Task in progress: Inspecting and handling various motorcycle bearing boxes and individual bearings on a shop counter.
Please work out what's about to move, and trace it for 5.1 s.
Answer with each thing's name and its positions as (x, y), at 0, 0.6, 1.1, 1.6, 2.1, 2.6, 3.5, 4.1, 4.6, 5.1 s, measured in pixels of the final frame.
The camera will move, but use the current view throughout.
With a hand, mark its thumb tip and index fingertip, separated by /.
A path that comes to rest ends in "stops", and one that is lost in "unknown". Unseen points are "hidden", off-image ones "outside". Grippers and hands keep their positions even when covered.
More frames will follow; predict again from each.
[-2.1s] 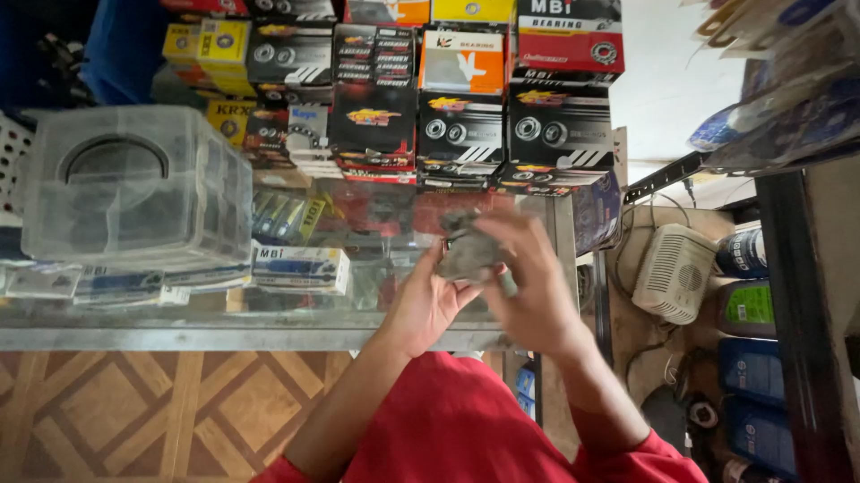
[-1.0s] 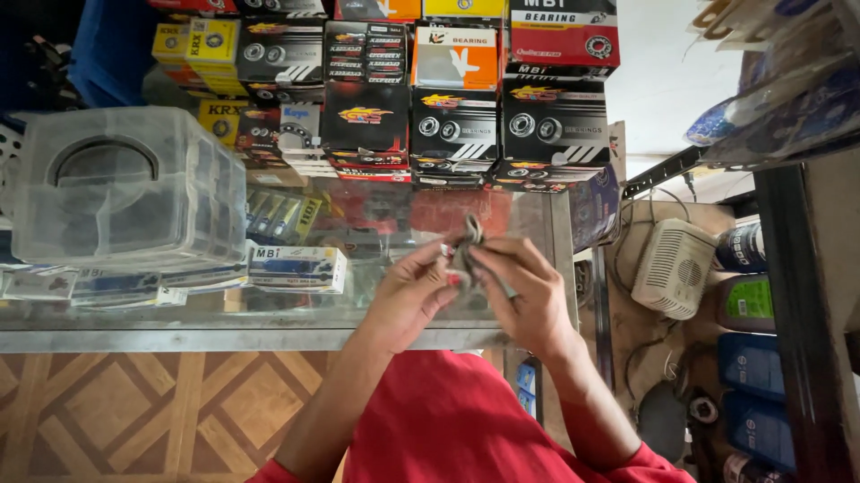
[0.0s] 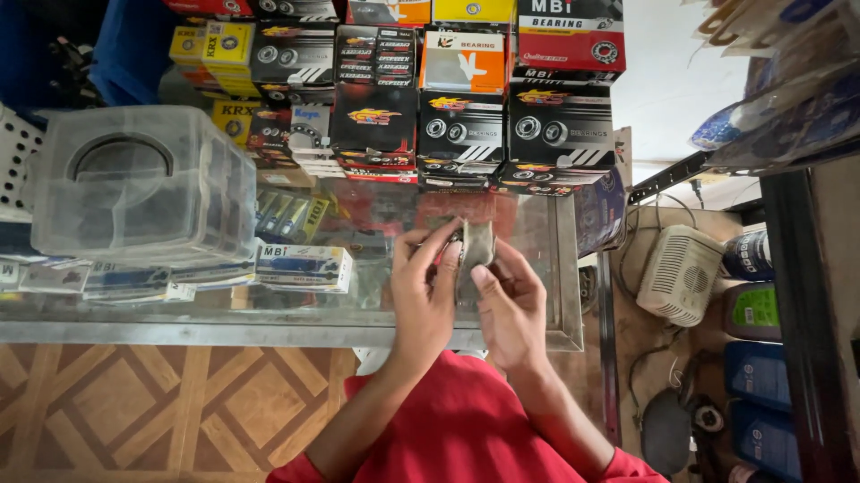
grey cleaning cloth: (476, 248) (488, 274) (472, 292) (459, 284) (479, 263) (486, 250) (480, 252) (428, 257) (386, 260) (384, 260)
small red MBI bearing box: (456, 247) (464, 251) (454, 254) (443, 247) (440, 216) (483, 128) (468, 120) stops
left hand: (457, 249)/(453, 225) (468, 281)/(444, 230) (461, 285)/(444, 238) (450, 271)/(426, 224) (445, 241)/(421, 192) (484, 154)/(464, 101) (474, 149)/(447, 87) (366, 219)/(328, 180) (352, 205)/(329, 164) (352, 208)/(328, 164)
right hand: (480, 271)/(485, 237) (502, 257)/(470, 245) (496, 268)/(470, 253) (485, 279)/(474, 259) (516, 269)/(501, 263) (518, 253)/(498, 243) (512, 251)/(493, 242) (447, 242)/(434, 197) (390, 235)/(411, 169) (391, 235)/(403, 166)

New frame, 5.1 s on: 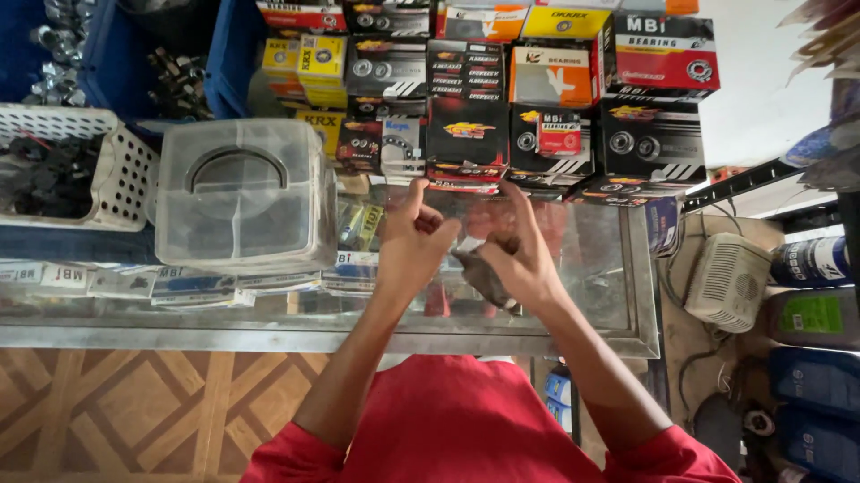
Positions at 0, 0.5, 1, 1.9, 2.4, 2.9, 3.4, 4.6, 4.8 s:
grey cleaning cloth: (484, 275) (509, 275) (523, 287) hidden hidden (657, 301) (506, 253) (488, 264) (490, 266)
large red and black MBI bearing box: (464, 181) (468, 206) (465, 249) (454, 255) (464, 263) (486, 261) (489, 282) (516, 270) (499, 285)
black box with flame logo: (466, 131) (469, 164) (465, 216) (524, 266) (607, 278) (599, 271) stops
left hand: (452, 223)/(424, 178) (443, 256)/(419, 205) (446, 286)/(427, 253) (470, 295)/(447, 218) (463, 303)/(448, 229) (505, 308)/(457, 230) (518, 321)/(472, 249) (522, 335)/(472, 250) (522, 335)/(475, 252)
right hand: (491, 251)/(504, 183) (507, 256)/(509, 205) (494, 288)/(504, 251) (532, 306)/(538, 229) (602, 319)/(627, 250) (630, 322)/(640, 279) (527, 303)/(522, 262) (496, 374)/(511, 280) (503, 341)/(530, 252)

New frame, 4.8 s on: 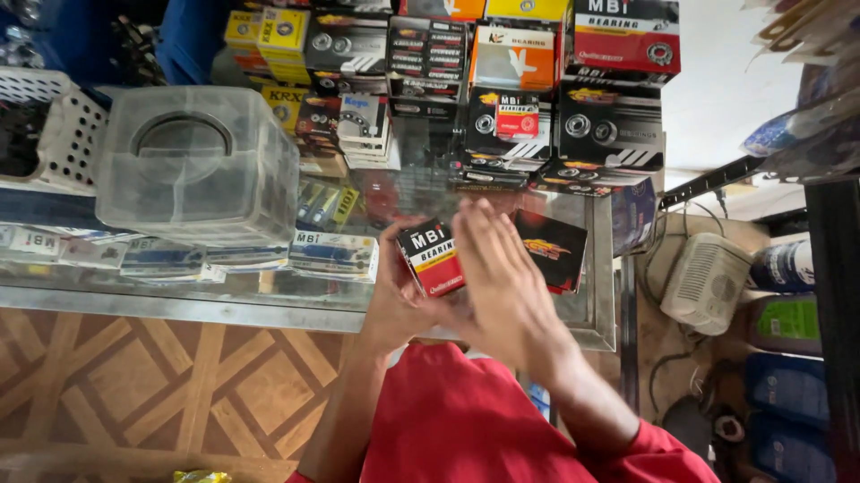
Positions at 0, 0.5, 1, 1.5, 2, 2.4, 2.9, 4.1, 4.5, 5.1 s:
grey cleaning cloth: (423, 231) (436, 240) (472, 212) (466, 224) (522, 286) (458, 229) (474, 211) (511, 325) (491, 309) (492, 279)
large red and black MBI bearing box: (441, 255) (410, 237) (419, 241) (415, 253) (472, 256) (427, 256) (422, 268) (422, 301) (432, 306) (448, 268)
left hand: (453, 301)/(415, 219) (381, 251)/(383, 225) (397, 259)/(390, 226) (388, 274)/(402, 230) (415, 276)/(427, 236) (407, 250)/(433, 236) (406, 258)/(412, 233) (416, 291)/(429, 251) (426, 295)/(439, 261) (411, 246)/(438, 225)
right hand: (432, 306)/(462, 218) (402, 372)/(432, 276) (423, 340)/(473, 247) (445, 333)/(475, 261) (449, 298)/(519, 234) (453, 359)/(484, 260) (457, 340)/(479, 242) (478, 379)/(473, 257) (449, 361)/(449, 252) (492, 334)/(454, 271)

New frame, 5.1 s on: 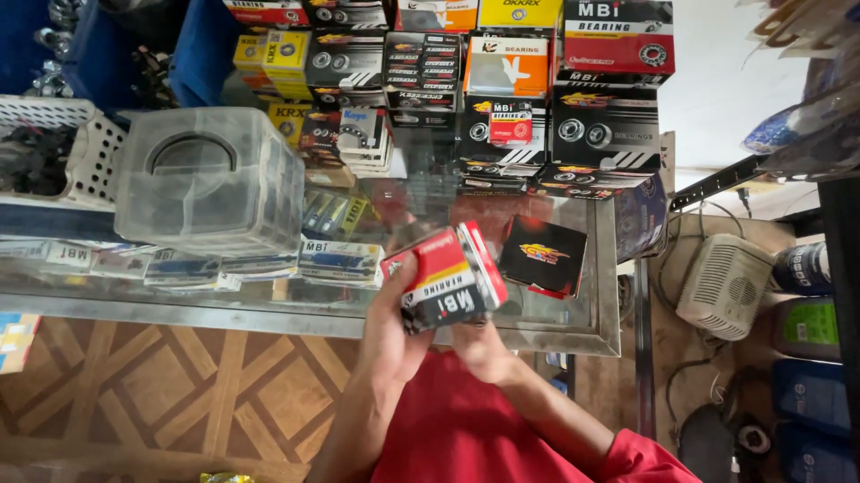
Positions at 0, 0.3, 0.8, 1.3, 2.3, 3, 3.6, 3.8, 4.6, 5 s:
grey cleaning cloth: (486, 289) (488, 277) (477, 278) (467, 246) (455, 293) (437, 275) (412, 217) (411, 210) (547, 250) (534, 246)
large red and black MBI bearing box: (443, 279) (442, 239) (430, 296) (414, 261) (409, 215) (416, 189) (418, 143) (418, 140) (425, 147) (425, 147)
black box with flame logo: (543, 254) (543, 254) (543, 254) (543, 254) (543, 254) (543, 254) (543, 254) (543, 254) (525, 254) (486, 267)
left hand: (404, 259)/(433, 238) (393, 248)/(407, 229) (413, 361)/(360, 217) (442, 305)/(371, 225) (402, 250)/(366, 201) (379, 214)/(376, 175) (395, 177)/(379, 181) (396, 173)/(383, 178) (481, 300)/(469, 206) (462, 301)/(445, 232)
right hand: (489, 344)/(453, 282) (451, 282)/(450, 254) (459, 305)/(433, 271) (474, 245)/(422, 236) (443, 301)/(446, 248) (426, 288)/(447, 222) (405, 231)/(438, 168) (408, 225)/(443, 165) (518, 283)/(548, 216) (523, 292)/(532, 219)

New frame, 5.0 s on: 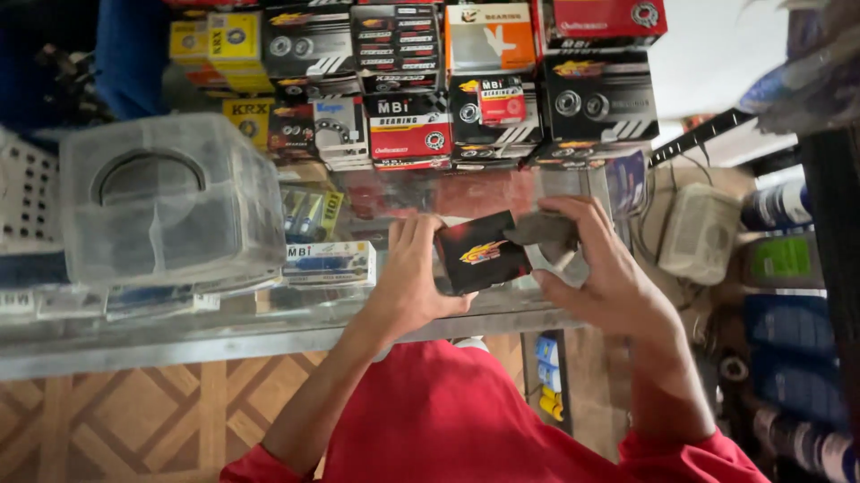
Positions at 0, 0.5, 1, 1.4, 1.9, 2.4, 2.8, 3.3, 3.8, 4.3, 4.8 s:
grey cleaning cloth: (544, 233) (486, 243) (485, 257) (485, 241) (492, 256) (445, 262) (451, 262) hidden hidden hidden (497, 249)
black box with flame logo: (482, 252) (469, 261) (471, 257) (467, 258) (470, 263) (493, 239) (470, 259) (465, 258) (462, 257) (459, 260) (460, 264)
left hand: (469, 295)/(444, 225) (487, 304)/(448, 234) (486, 306)/(450, 233) (485, 312)/(453, 228) (480, 308)/(462, 250) (476, 306)/(448, 237) (468, 306)/(440, 231) (472, 316)/(426, 227) (474, 319)/(427, 227) (480, 313)/(431, 229) (480, 318)/(420, 227)
right hand: (537, 282)/(540, 205) (482, 318)/(497, 235) (494, 337)/(505, 251) (487, 315)/(502, 237) (477, 287)/(491, 224) (461, 279)/(455, 247) (468, 274)/(467, 240) (485, 263)/(460, 233) (451, 292)/(478, 221) (447, 302)/(481, 228) (487, 299)/(483, 250)

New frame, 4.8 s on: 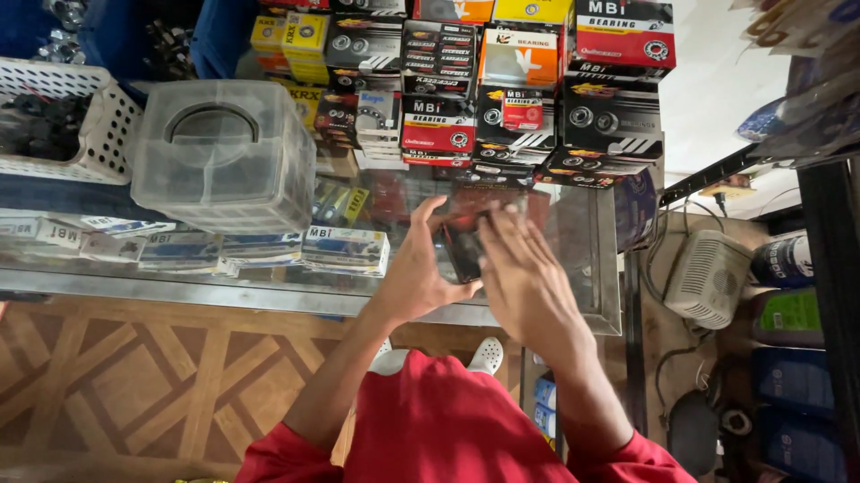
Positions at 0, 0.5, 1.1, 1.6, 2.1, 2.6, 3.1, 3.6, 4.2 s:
grey cleaning cloth: (503, 215) hidden hidden (480, 255) (558, 228) (537, 234) (546, 223) (514, 260) (515, 251)
black box with flame logo: (469, 248) (478, 252) (508, 255) (494, 240) (498, 238) (467, 219) (472, 221) (481, 222) (484, 225)
left hand: (481, 285)/(439, 193) (492, 284)/(463, 193) (528, 294)/(512, 208) (502, 283)/(470, 189) (510, 281)/(478, 215) (471, 242)/(461, 204) (479, 243)/(463, 205) (488, 248)/(469, 205) (497, 253)/(477, 210)
right hand: (489, 257)/(491, 215) (486, 269)/(483, 225) (517, 273)/(524, 224) (486, 297)/(488, 240) (545, 263)/(540, 251) (449, 306)/(500, 227) (474, 292)/(502, 219) (510, 263)/(510, 237) (531, 260)/(531, 246)

